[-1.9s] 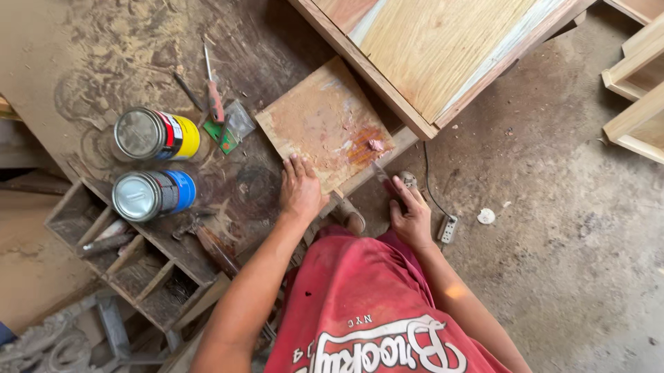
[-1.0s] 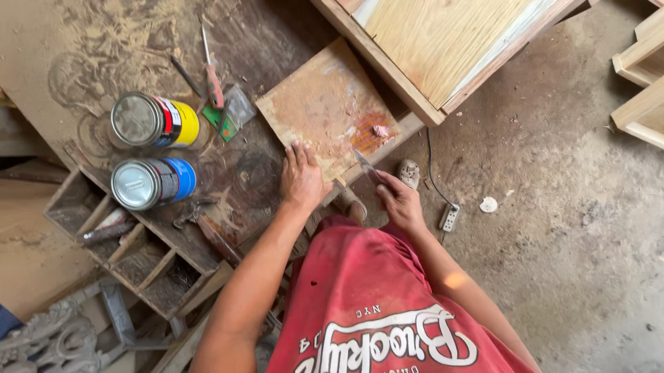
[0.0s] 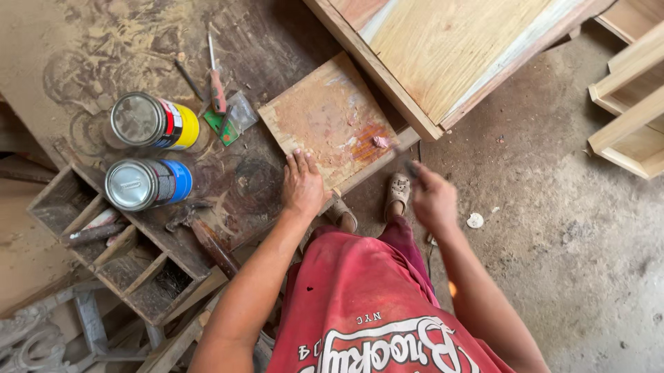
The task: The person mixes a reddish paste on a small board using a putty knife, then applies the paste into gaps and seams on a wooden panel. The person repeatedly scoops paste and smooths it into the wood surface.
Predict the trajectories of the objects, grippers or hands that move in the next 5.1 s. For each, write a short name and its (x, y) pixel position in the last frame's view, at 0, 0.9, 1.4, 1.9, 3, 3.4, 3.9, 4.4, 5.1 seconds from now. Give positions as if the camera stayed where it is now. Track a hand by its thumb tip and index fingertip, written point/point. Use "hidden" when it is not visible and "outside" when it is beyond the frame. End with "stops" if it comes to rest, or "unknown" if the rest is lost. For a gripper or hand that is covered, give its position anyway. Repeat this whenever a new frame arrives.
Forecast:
metal putty knife: (409, 165) (390, 157) (391, 163) (393, 162) (403, 160) (401, 156) (403, 147) (400, 149) (414, 134)
left hand: (332, 193)/(305, 151) (327, 182)/(303, 150) (329, 185)/(309, 151) (335, 197)/(310, 158) (328, 178)/(308, 149) (333, 184)/(309, 153) (330, 180)/(310, 151) (343, 189)/(313, 155) (345, 184)/(311, 150)
right hand: (411, 180)/(407, 164) (409, 174)/(397, 160) (402, 171)/(396, 158) (392, 179)/(388, 170) (401, 173)/(399, 161) (415, 176)/(409, 165) (419, 158)/(410, 151) (415, 160)/(407, 154) (432, 140)/(422, 134)

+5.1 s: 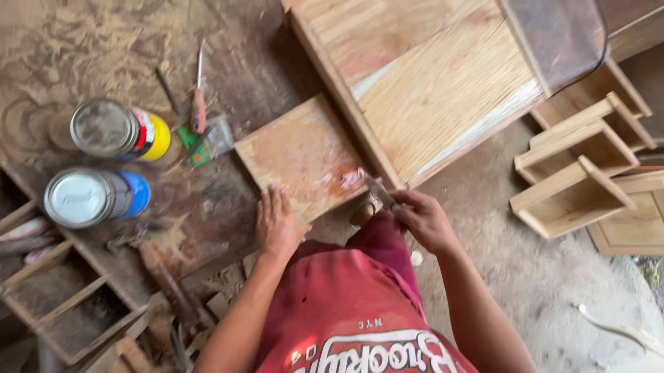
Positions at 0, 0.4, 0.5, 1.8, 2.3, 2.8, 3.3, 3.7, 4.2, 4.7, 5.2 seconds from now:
metal putty knife: (382, 195) (488, 81) (479, 70) (443, 59) (451, 56) (459, 49) (427, 96) (409, 94) (438, 70) (415, 81) (402, 83)
left hand: (308, 225)/(281, 187) (429, 143)/(422, 123) (437, 131)/(431, 111) (440, 116)/(430, 102) (440, 117)/(430, 102) (439, 116)/(430, 100) (364, 66)/(349, 37) (363, 61)/(345, 29) stops
right hand: (396, 205)/(389, 196) (501, 94)/(494, 87) (494, 79)/(487, 71) (466, 51)/(446, 59) (479, 46)/(448, 58) (486, 41)/(458, 52) (430, 112)/(426, 93) (418, 114)/(416, 94) (447, 83)/(438, 71) (418, 94)/(416, 87) (419, 92)/(407, 85)

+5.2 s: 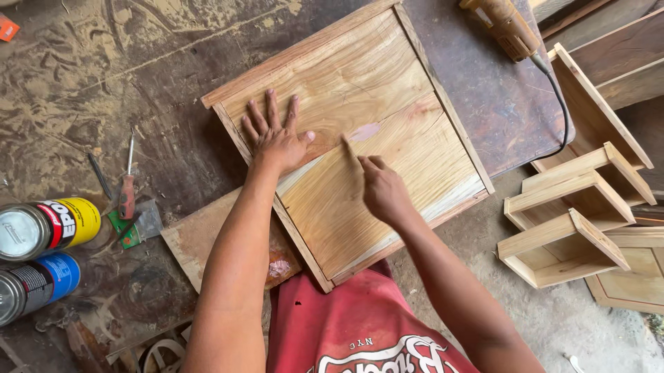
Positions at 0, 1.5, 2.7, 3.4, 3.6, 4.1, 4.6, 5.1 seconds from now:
metal putty knife: (354, 155) (369, 114) (396, 116) (402, 109) (424, 95) (430, 98) (414, 124) (403, 106)
right hand: (371, 168)/(360, 155) (399, 77)/(370, 106) (416, 104)/(398, 111) (434, 82)/(402, 109) (460, 65)/(428, 94) (442, 92)/(428, 96) (440, 132)/(422, 125) (422, 87)/(398, 107)

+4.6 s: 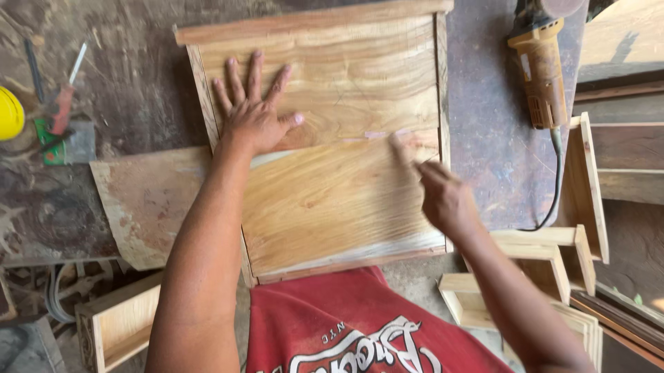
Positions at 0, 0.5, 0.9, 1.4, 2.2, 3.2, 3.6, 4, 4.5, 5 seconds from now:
metal putty knife: (408, 159) (405, 135) (398, 136) (422, 125) (451, 118) (409, 135) (371, 143) (371, 150) (370, 148) (372, 137)
left hand: (303, 117)/(287, 66) (303, 120)/(286, 69) (304, 123)/(289, 74) (301, 121)/(287, 70) (300, 120)/(285, 70) (296, 123)/(279, 72) (298, 125)/(280, 74) stops
right hand: (428, 180)/(415, 164) (434, 125)/(401, 133) (434, 129)/(397, 138) (440, 111)/(401, 131) (486, 90)/(445, 108) (433, 128)/(398, 132) (385, 137)/(373, 134) (392, 156)/(376, 150) (392, 144)/(378, 146) (384, 133)/(376, 136)

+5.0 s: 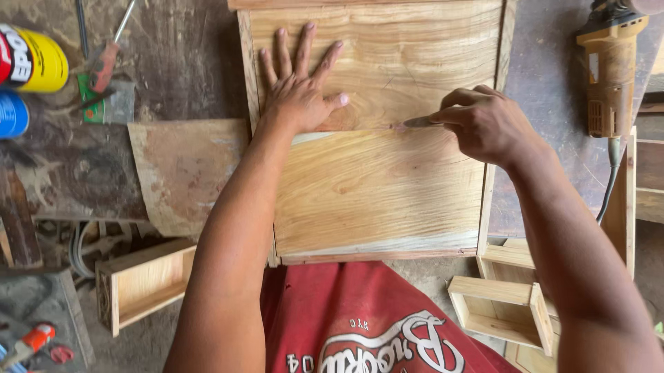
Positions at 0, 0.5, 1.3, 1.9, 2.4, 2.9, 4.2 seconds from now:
metal putty knife: (427, 121) (427, 124) (413, 155) (423, 127) (409, 140) (368, 288) (352, 268)
left hand: (346, 103)/(337, 47) (347, 101)/(339, 45) (347, 104)/(340, 46) (338, 106)/(327, 50) (335, 100)/(338, 47) (313, 117)/(307, 83) (234, 302)/(242, 284)
right hand: (442, 118)/(432, 121) (462, 125)/(418, 129) (440, 167)/(424, 150) (443, 125)/(421, 122) (425, 153)/(399, 131) (376, 300)/(373, 285) (349, 280)/(357, 268)

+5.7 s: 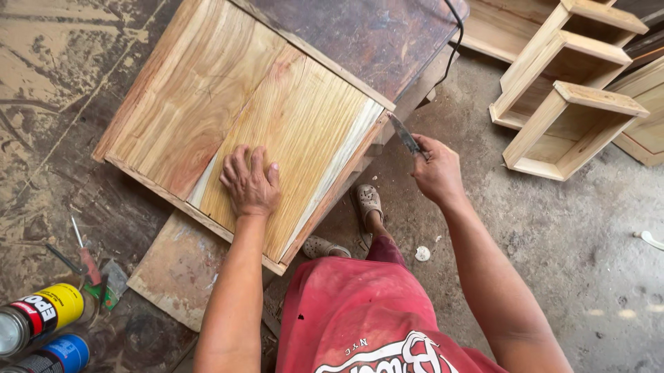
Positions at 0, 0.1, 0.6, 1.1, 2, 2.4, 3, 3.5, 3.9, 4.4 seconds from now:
metal putty knife: (409, 140) (406, 138) (400, 132) (402, 133) (401, 133) (402, 134) (410, 142) (393, 149) (406, 144) (406, 149)
left hand: (276, 166)/(261, 148) (275, 167)/(261, 149) (276, 171)/(260, 154) (277, 175)/(261, 157) (280, 186)/(264, 168) (281, 188)/(267, 171) (281, 187)/(266, 168) stops
right hand: (417, 154)/(412, 139) (416, 149)/(410, 133) (416, 152)/(407, 137) (424, 144)/(408, 139) (431, 119)/(407, 131) (434, 120)/(407, 132) (432, 150)/(420, 145) (405, 168)/(398, 152) (422, 156)/(413, 147) (426, 156)/(414, 149)

